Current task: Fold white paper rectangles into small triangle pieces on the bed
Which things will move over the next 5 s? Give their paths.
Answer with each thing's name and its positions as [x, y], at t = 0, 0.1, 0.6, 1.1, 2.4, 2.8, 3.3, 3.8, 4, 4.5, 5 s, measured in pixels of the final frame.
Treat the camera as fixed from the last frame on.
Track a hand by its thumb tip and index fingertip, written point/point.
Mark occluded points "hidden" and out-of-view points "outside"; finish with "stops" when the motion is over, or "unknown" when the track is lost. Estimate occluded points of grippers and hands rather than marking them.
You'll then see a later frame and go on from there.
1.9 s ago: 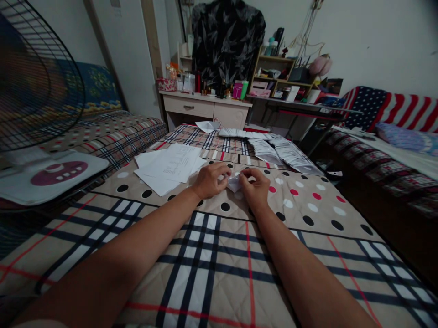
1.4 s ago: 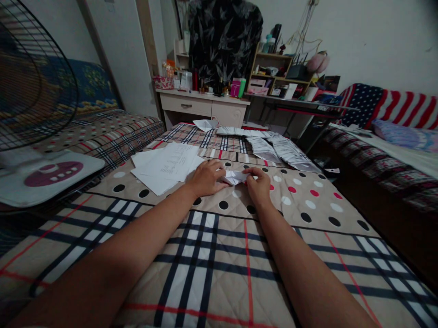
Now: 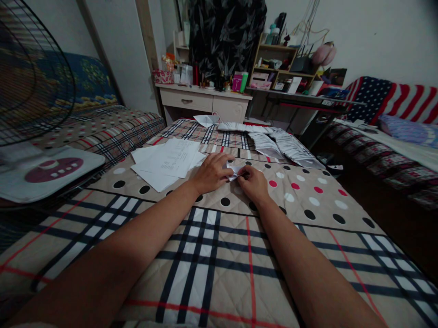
left hand: [228, 177]/[232, 176] [229, 178]/[232, 176] [227, 177]/[228, 176] [231, 178]/[232, 183] [225, 176]/[227, 169] [227, 178]/[228, 173] [227, 166]/[222, 158] [232, 170]/[229, 169] [232, 168]/[230, 168] [218, 154]/[223, 164] [217, 158]/[221, 160]
right hand: [241, 178]/[238, 176] [241, 178]/[239, 176] [233, 179]/[235, 179] [240, 174]/[240, 166] [230, 183]/[233, 174] [233, 180]/[238, 176] [240, 172]/[241, 169] [235, 170]/[241, 167] [236, 169]/[245, 169] [239, 170]/[241, 170] [242, 168]/[237, 168]

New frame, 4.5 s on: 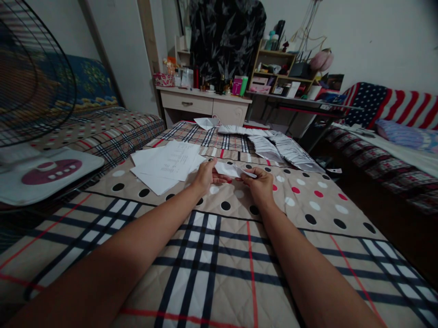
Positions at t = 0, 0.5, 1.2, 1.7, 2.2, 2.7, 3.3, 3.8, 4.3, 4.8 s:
small folded white paper piece: [230, 170] [229, 168] [231, 173] [231, 174] [229, 176] [234, 178] [232, 177] [233, 177] [231, 177] [271, 160]
left hand: [218, 157]/[224, 167] [217, 161]/[221, 163] [229, 177]/[228, 166] [236, 181]/[229, 177] [223, 163]/[226, 174] [231, 181]/[231, 173] [221, 173]/[223, 174] [226, 171]/[224, 179] [227, 164]/[229, 171] [225, 163]/[229, 170]
right hand: [240, 173]/[242, 174] [242, 172]/[238, 171] [236, 175]/[236, 172] [233, 179]/[233, 179] [239, 175]/[234, 177] [243, 169]/[241, 180] [236, 182]/[235, 174] [238, 178]/[240, 169] [239, 177]/[236, 178] [273, 161]/[272, 161]

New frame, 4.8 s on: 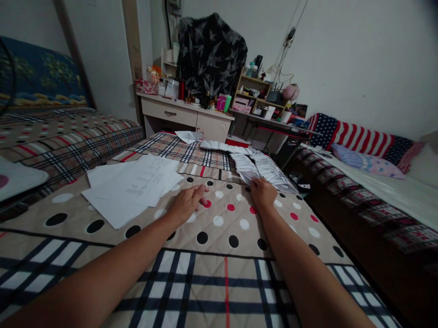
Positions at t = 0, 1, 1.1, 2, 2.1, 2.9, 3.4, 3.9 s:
white printed paper sheet: [136, 187] [136, 187] [136, 187] [146, 188] [145, 187] [210, 178] [210, 184] [208, 180]
left hand: [205, 185]/[209, 192] [208, 198]/[211, 197] [205, 195]/[209, 194] [158, 187]/[160, 183] [157, 185]/[159, 184] [199, 197]/[198, 195] [192, 187]/[189, 189] [196, 191]/[193, 183]
right hand: [253, 181]/[253, 180] [243, 182]/[245, 176] [239, 184]/[240, 180] [207, 197]/[209, 189] [207, 197]/[209, 189] [225, 186]/[228, 181] [234, 183]/[236, 181] [226, 187]/[222, 183]

